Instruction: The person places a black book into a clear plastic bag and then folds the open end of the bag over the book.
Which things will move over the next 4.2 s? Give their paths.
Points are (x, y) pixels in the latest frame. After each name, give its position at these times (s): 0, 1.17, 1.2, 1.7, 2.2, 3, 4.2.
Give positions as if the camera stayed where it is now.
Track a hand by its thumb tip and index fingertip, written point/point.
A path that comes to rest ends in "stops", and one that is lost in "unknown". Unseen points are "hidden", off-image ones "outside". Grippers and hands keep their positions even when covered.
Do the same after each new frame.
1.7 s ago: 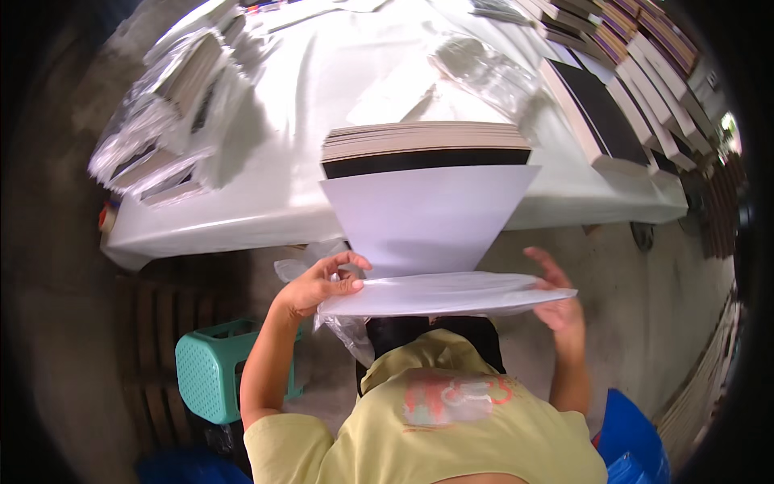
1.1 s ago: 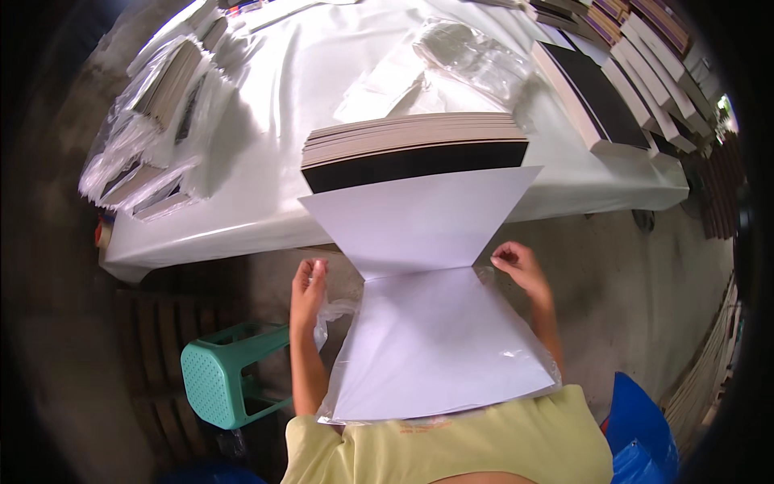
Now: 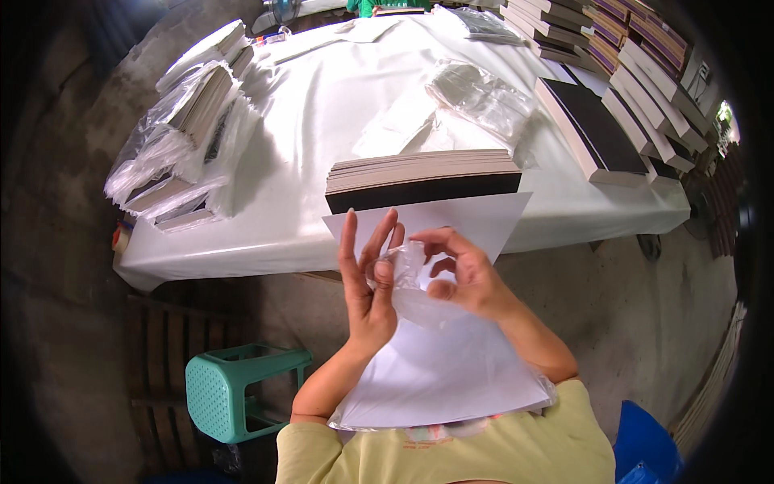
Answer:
black book with black and white pages: (428, 218) (428, 218) (428, 218) (428, 218) (428, 218) (428, 218) (421, 235)
clear plastic bag: (414, 288) (448, 303) (448, 303) (501, 307) (545, 314) (461, 263) (435, 372)
left hand: (383, 264)/(351, 216) (427, 266)/(420, 263) (426, 264)/(419, 263) (396, 384)/(412, 368) (388, 329)/(385, 302) (328, 312)/(302, 255) (358, 294)/(362, 296)
right hand: (420, 264)/(422, 253) (440, 265)/(439, 248) (440, 266)/(438, 250) (541, 229)/(536, 177) (576, 316)/(551, 285) (520, 259)/(534, 207) (479, 292)/(478, 285)

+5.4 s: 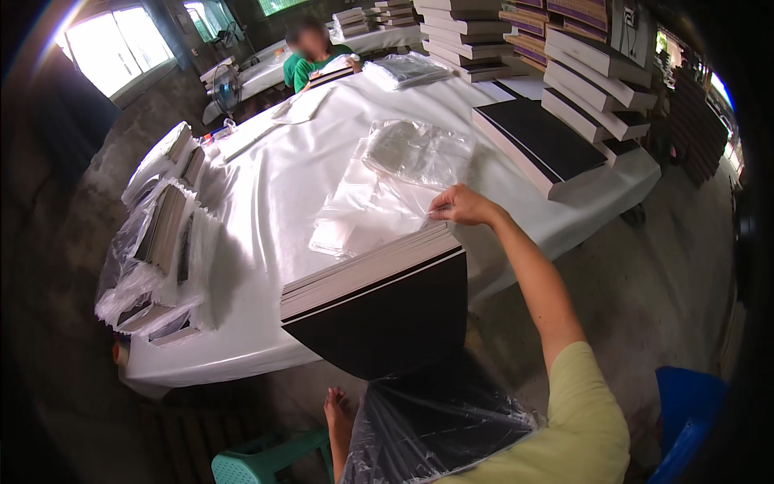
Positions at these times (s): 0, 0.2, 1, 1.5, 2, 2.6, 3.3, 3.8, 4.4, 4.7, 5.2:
bunch of clear plastic bags: (375, 212) (372, 210) (429, 106) outside (433, 405) (405, 415) (325, 445) (312, 466) (238, 449) (273, 469) (341, 468)
clear plastic bag: hidden hidden hidden hidden hidden hidden hidden (391, 352) (447, 382) (431, 394) (414, 398)
left hand: (328, 390)/(339, 390) (326, 383)/(336, 382) (270, 382)/(262, 376) (355, 368)/(365, 368) (328, 333)/(345, 341) (383, 357)/(377, 343) (386, 349)/(372, 332) (384, 353)/(369, 354) (223, 397)/(224, 410) (427, 380)/(404, 333) (361, 384)/(385, 371)
right hand: (434, 206)/(430, 204) (427, 202)/(425, 199) outside (393, 382)/(377, 353) (353, 368)/(367, 365) (376, 346)/(361, 338) (394, 333)/(384, 311) (396, 314)/(389, 278) (493, 313)/(495, 307) (400, 349)/(408, 347) (414, 318)/(412, 337)

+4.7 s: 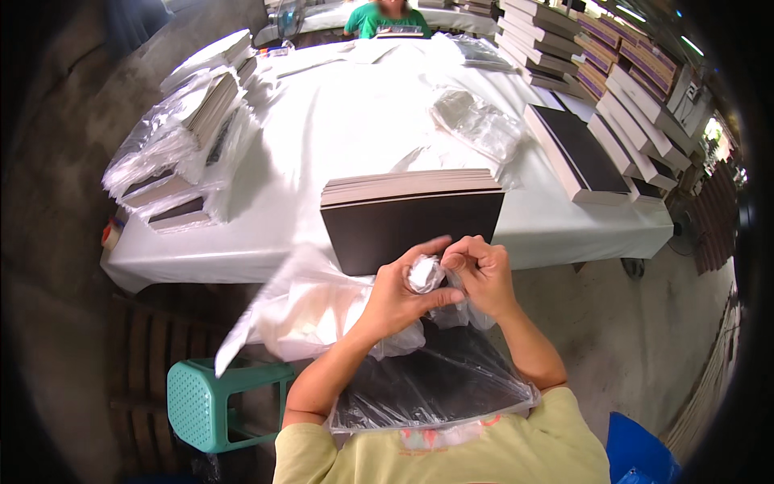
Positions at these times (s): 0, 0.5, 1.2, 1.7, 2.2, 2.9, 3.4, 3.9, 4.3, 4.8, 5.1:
black book with black and white pages: (411, 224) (411, 224) (411, 224) (411, 224) (411, 224) (418, 227) (416, 248) (412, 229) stops
bunch of clear plastic bags: (333, 309) (395, 333) (368, 345) (345, 346) (330, 330) (336, 312) (326, 347) (325, 340) (343, 312) (376, 275) (381, 272)
clear plastic bag: (460, 309) (446, 305) (467, 294) (448, 299) (430, 305) (422, 269) (433, 310) (422, 369) (426, 376) stops
left hand: (457, 295)/(444, 247) (400, 278)/(419, 277) (378, 334)/(386, 304) (336, 357)/(363, 344) (341, 315)/(339, 272) (314, 272)/(320, 255) (358, 317)/(362, 307) (320, 301)/(321, 296) (332, 270)/(359, 245) (371, 257)/(379, 252) (410, 274)/(398, 251)
right hand: (441, 258)/(445, 260) (461, 231)/(452, 252) (521, 331)/(491, 321) (539, 297)/(507, 247) (521, 303)/(514, 233) (503, 246)/(518, 219) (529, 289)/(516, 267) (475, 303)/(477, 300) (363, 355)/(355, 248) (405, 278)/(408, 238) (389, 242)/(391, 192)

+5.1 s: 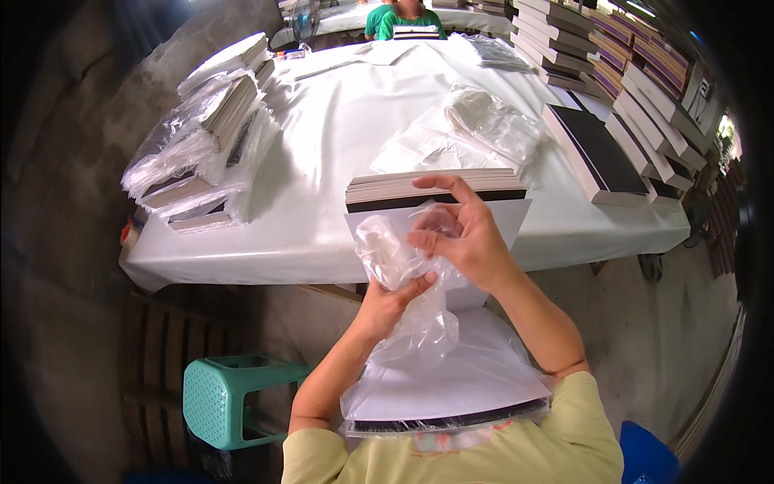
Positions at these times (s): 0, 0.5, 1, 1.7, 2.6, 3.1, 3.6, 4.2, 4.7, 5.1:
black book with black and white pages: (429, 206) (429, 206) (429, 206) (429, 206) (429, 206) (429, 206) (434, 224) (432, 256) (434, 227) (434, 227)
bunch of clear plastic bags: (405, 272) (316, 271) (399, 318) (338, 305) (313, 281) (339, 278) (322, 244) (358, 317) (322, 297) (381, 282)
clear plastic bag: hidden (416, 285) (480, 296) (410, 285) (417, 296) (452, 281) (440, 236) (441, 379) (433, 374) (433, 374)
left hand: (433, 275)/(421, 252) (370, 274)/(349, 249) (418, 365)/(433, 339) (288, 277)/(328, 225) (290, 280)/(318, 242) (360, 288)/(351, 263) (329, 255)/(332, 232) (375, 321)/(375, 314) (304, 291)/(334, 276) (403, 285)/(393, 258)
right hand: (414, 242)/(416, 193) (463, 234)/(472, 237) (530, 194)/(524, 226) (527, 297)/(490, 272) (517, 326)/(491, 290) (561, 273)/(542, 268) (531, 217)/(531, 206) (492, 312)/(489, 305) (480, 310)/(475, 295) (407, 259)/(396, 243)

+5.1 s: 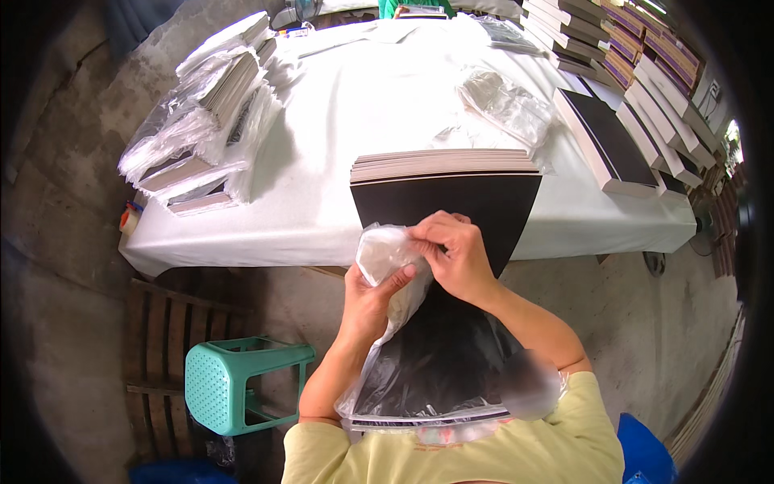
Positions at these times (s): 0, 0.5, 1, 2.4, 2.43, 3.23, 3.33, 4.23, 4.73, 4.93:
black book with black and white pages: (445, 203) (445, 203) (445, 203) (445, 203) (445, 203) (445, 203) (445, 203) (444, 225) (434, 237) (437, 238)
bunch of clear plastic bags: (389, 266) (380, 273) (365, 282) (369, 314) (375, 324) (332, 293) (332, 293) (332, 283) (363, 302) (364, 291)
clear plastic bag: hidden (424, 277) (441, 269) (473, 312) (490, 302) (454, 284) (447, 283) (445, 263) (447, 350) (444, 363)
left hand: (412, 270)/(402, 241) (396, 262)/(390, 259) (448, 291)/(416, 219) (358, 360)/(404, 319) (365, 355)/(401, 321) (322, 303)/(335, 248) (343, 299)/(342, 256) (337, 273)/(340, 255) (381, 304)/(381, 296) (376, 295)/(373, 288)
right hand: (417, 242)/(406, 225) (426, 247)/(424, 206) (437, 244)/(440, 243) (595, 245)/(565, 237) (599, 239)/(566, 226) (574, 268)/(523, 243) (551, 297)/(519, 252) (554, 245)/(560, 238) (499, 299)/(496, 291) (496, 297)/(497, 290)

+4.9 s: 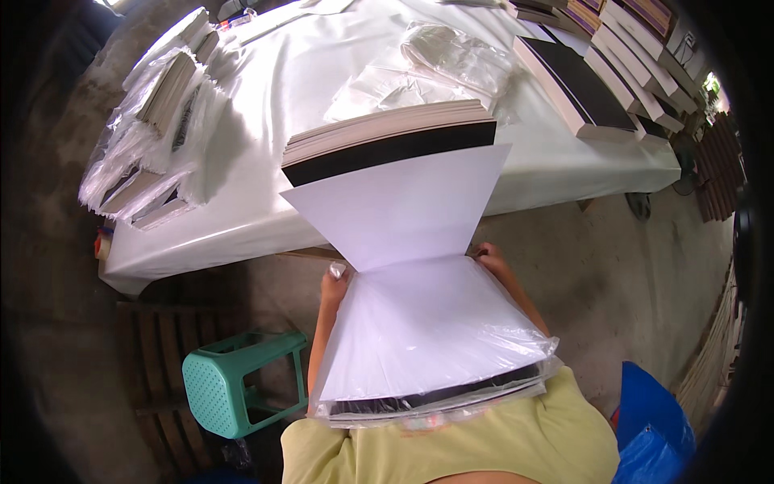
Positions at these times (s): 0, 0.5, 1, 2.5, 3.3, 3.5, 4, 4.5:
black book with black and white pages: (402, 206) (381, 194) stops
bunch of clear plastic bags: (336, 271) (338, 275) (372, 255) (377, 257) (328, 325) (288, 308) (293, 311) (361, 325)
clear plastic bag: (429, 333) (416, 356) stops
clear plastic bag: hidden hidden hidden (416, 256) (430, 300) (398, 305) (405, 284) (477, 282)
left hand: (349, 273)/(345, 266) (314, 261)/(337, 200) (377, 254)/(373, 241) (411, 279)/(398, 242) (339, 359)/(368, 302) (312, 365)/(353, 306) (341, 305)/(325, 260) (355, 361)/(374, 312)
right hand: (474, 258)/(474, 251) (363, 299)/(359, 254) (408, 238)/(400, 199) (405, 234)/(408, 239) (590, 276)/(524, 266) (508, 323)/(465, 308) (566, 209)/(496, 168) (556, 297)/(512, 229)

